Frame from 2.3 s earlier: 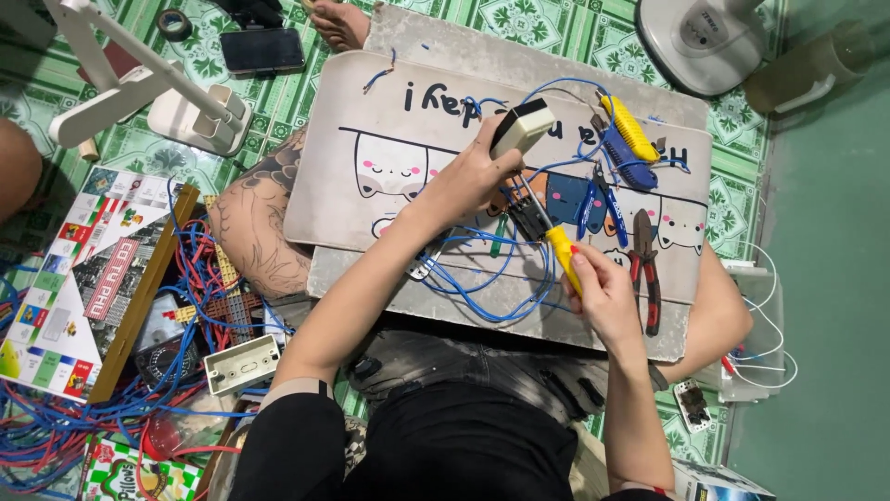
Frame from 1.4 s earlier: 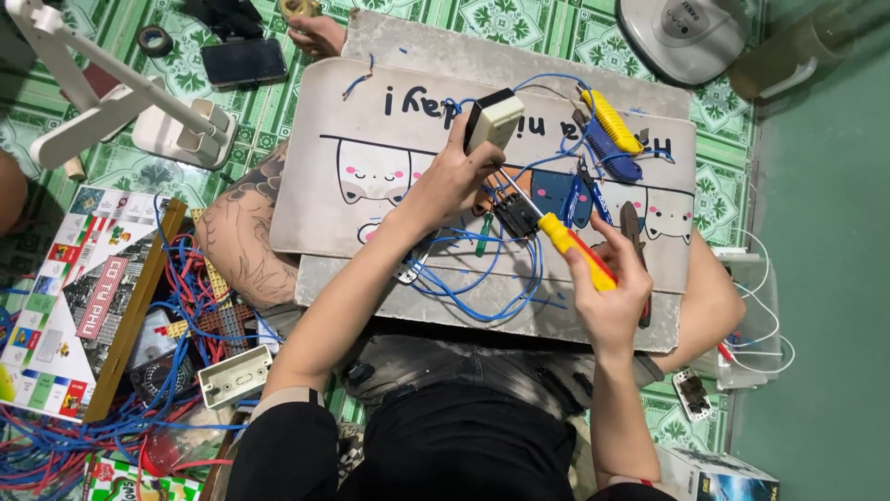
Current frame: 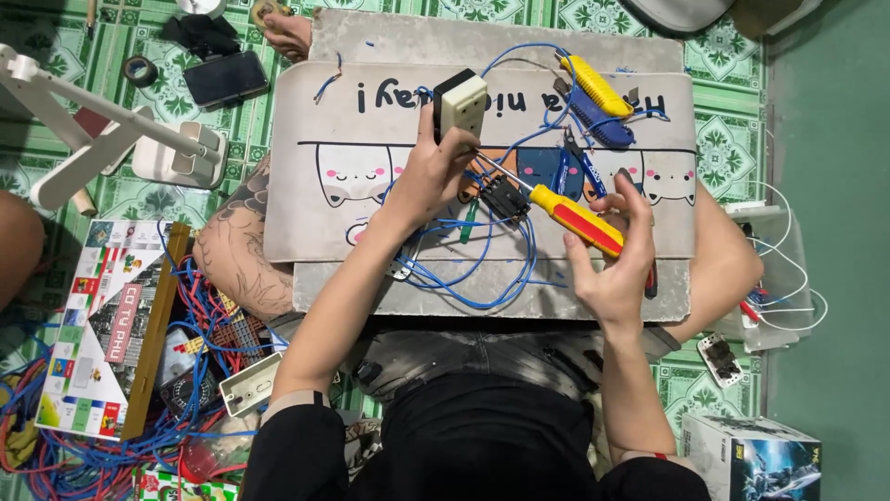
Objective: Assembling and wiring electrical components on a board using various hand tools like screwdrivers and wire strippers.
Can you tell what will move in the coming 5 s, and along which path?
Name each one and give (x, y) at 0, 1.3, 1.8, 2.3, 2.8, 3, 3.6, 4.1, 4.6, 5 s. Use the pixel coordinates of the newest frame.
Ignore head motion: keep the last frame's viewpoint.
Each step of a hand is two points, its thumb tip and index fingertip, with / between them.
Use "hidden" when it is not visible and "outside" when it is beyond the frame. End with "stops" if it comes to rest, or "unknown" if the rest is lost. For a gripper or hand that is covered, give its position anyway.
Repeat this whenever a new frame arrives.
yellow and red screwdriver: (556, 207) (552, 214) (554, 213) (555, 213) (561, 209) (554, 214) (575, 204) (609, 225) (653, 252) (640, 242)
cream and black socket block: (460, 109) (457, 109) (457, 112) (460, 112) (461, 113) (464, 115) (441, 108) stops
left hand: (471, 148)/(474, 143) (468, 155)/(472, 146) (468, 153)/(472, 148) (469, 155)/(470, 149) (468, 158)/(471, 149) (467, 158)/(470, 151) (469, 145)/(465, 136) (452, 145)/(464, 103) (455, 137)/(419, 68) (453, 138)/(426, 70)
right hand: (570, 228)/(620, 175) (577, 234)/(625, 190) (566, 240)/(618, 194) (579, 234)/(595, 199) (583, 231)/(621, 184) (570, 229)/(590, 194) (583, 223)/(592, 202) (623, 233)/(647, 222) (684, 252)/(708, 251) (660, 241)/(681, 247)

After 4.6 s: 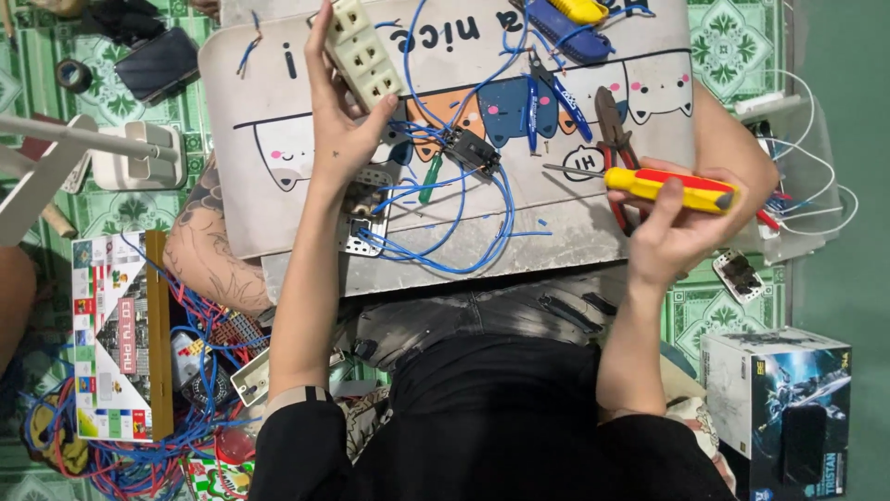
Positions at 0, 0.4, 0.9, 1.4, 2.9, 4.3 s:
yellow and red screwdriver: (642, 184) (624, 176) (649, 167) (556, 113) (491, 133) (482, 125)
cream and black socket block: (359, 56) (360, 56) (362, 54) (377, 62) (391, 63) (367, 63)
left hand: (394, 88)/(327, 12) (394, 89)/(337, 12) (409, 98)/(399, 63) (436, 127)/(421, 94) (430, 114)/(425, 113) (415, 105)/(382, 32)
right hand: (677, 180)/(707, 173) (646, 172)/(673, 174) (685, 164)/(709, 158) (593, 104)/(625, 93) (492, 141)/(528, 113) (488, 150)/(526, 120)

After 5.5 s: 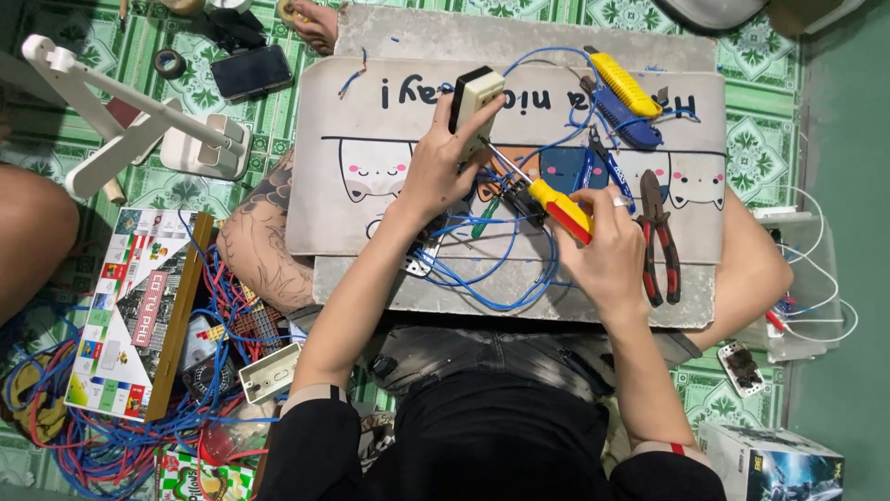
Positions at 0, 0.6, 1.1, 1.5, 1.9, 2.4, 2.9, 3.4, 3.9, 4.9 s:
cream and black socket block: (477, 106) (481, 105) (481, 104) (484, 106) (485, 102) (492, 111) stops
left hand: (482, 150)/(500, 99) (486, 150)/(506, 101) (481, 150)/(505, 103) (478, 149)/(508, 110) (482, 148)/(510, 107) (482, 149)/(515, 117) (474, 141)/(519, 119) (464, 142)/(520, 113) (493, 159)/(519, 110) (488, 143)/(517, 113)
right hand: (549, 223)/(575, 200) (545, 224)/(559, 210) (541, 222)/(565, 198) (537, 233)/(553, 204) (540, 227)/(553, 207) (543, 231)/(569, 207) (557, 213)/(578, 207) (556, 214)/(579, 199) (553, 213)/(573, 201) (554, 222)/(571, 202)

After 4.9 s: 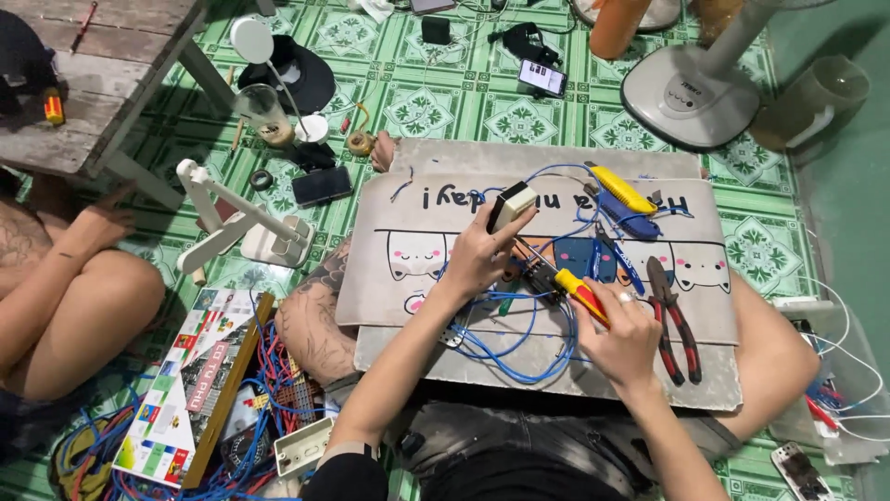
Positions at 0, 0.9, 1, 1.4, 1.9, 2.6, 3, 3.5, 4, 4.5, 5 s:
yellow and red screwdriver: (570, 283) (566, 288) (566, 288) (568, 291) (566, 287) (557, 291) (559, 293) (560, 294) (567, 305) (665, 345) (654, 349)
cream and black socket block: (513, 207) (515, 211) (515, 211) (516, 213) (514, 210) (509, 210) (511, 210) (516, 216) (523, 228) (493, 208) (494, 207)
left hand: (509, 237)/(531, 214) (506, 236)/(533, 220) (506, 236)/(533, 222) (511, 238)/(534, 219) (510, 244)/(532, 215) (509, 236)/(530, 213) (508, 238)/(530, 213) (507, 240)/(534, 223) (511, 247)/(544, 240) (508, 233)/(504, 189) (511, 234)/(505, 186)
right hand: (568, 302)/(581, 285) (565, 310)/(583, 290) (565, 307)/(574, 296) (566, 308)/(582, 291) (562, 307)/(576, 299) (555, 308)/(567, 292) (556, 306)/(566, 287) (571, 299)/(562, 292) (580, 305)/(565, 304) (666, 359)/(668, 342) (659, 361)/(658, 350)

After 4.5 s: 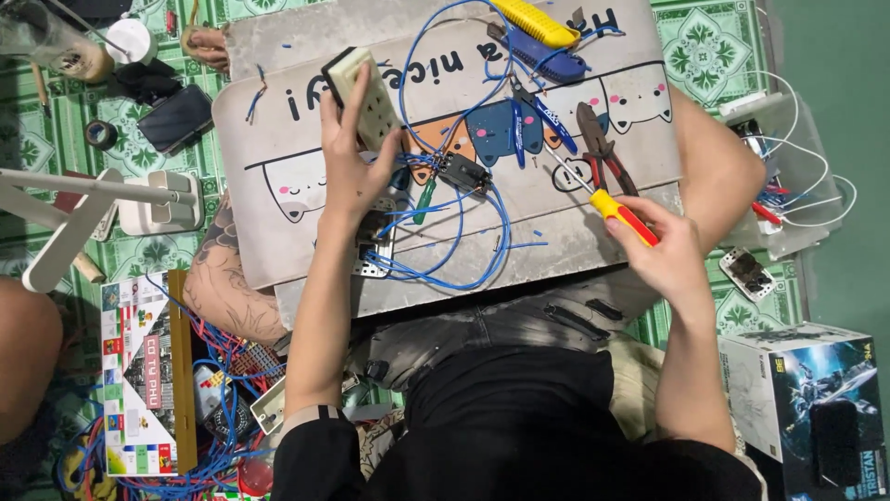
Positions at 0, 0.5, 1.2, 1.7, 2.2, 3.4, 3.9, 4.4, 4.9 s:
yellow and red screwdriver: (605, 205) (595, 211) (595, 203) (595, 205) (557, 182) (501, 186) (492, 184) (469, 176) (452, 170)
cream and black socket block: (363, 97) (363, 97) (362, 100) (363, 100) (369, 107) (397, 113) (399, 106) (355, 108) (364, 108)
left hand: (397, 125)/(364, 68) (399, 126)/(362, 62) (402, 131)/(392, 100) (404, 133)/(396, 101) (419, 146)/(403, 108) (421, 146)/(419, 148) (430, 153)/(422, 132) (387, 126)/(345, 74) (390, 129)/(360, 73)
right hand: (607, 221)/(608, 200) (601, 223)/(600, 209) (597, 217)/(599, 203) (599, 219)/(598, 205) (563, 198)/(560, 180) (510, 205)/(506, 178) (498, 203)/(500, 179) (476, 196)/(479, 171) (459, 188)/(459, 162)

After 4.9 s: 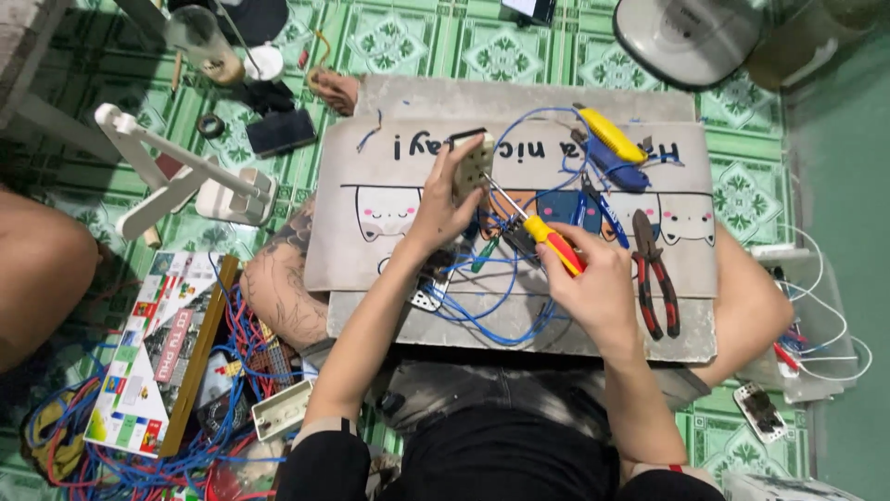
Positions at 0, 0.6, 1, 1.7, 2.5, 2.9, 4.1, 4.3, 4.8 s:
left hand: (484, 185)/(481, 136) (486, 185)/(498, 146) (487, 183)/(500, 145) (486, 181)/(495, 143) (482, 179)/(494, 145) (484, 180)/(493, 152) (489, 184)/(492, 155) stops
right hand: (542, 247)/(547, 226) (556, 242)/(550, 218) (561, 243)/(555, 225) (549, 256)/(564, 233) (548, 256)/(573, 233) (557, 252)/(578, 231) (557, 255)/(582, 236) (557, 250)/(582, 226) (556, 258)/(575, 231)

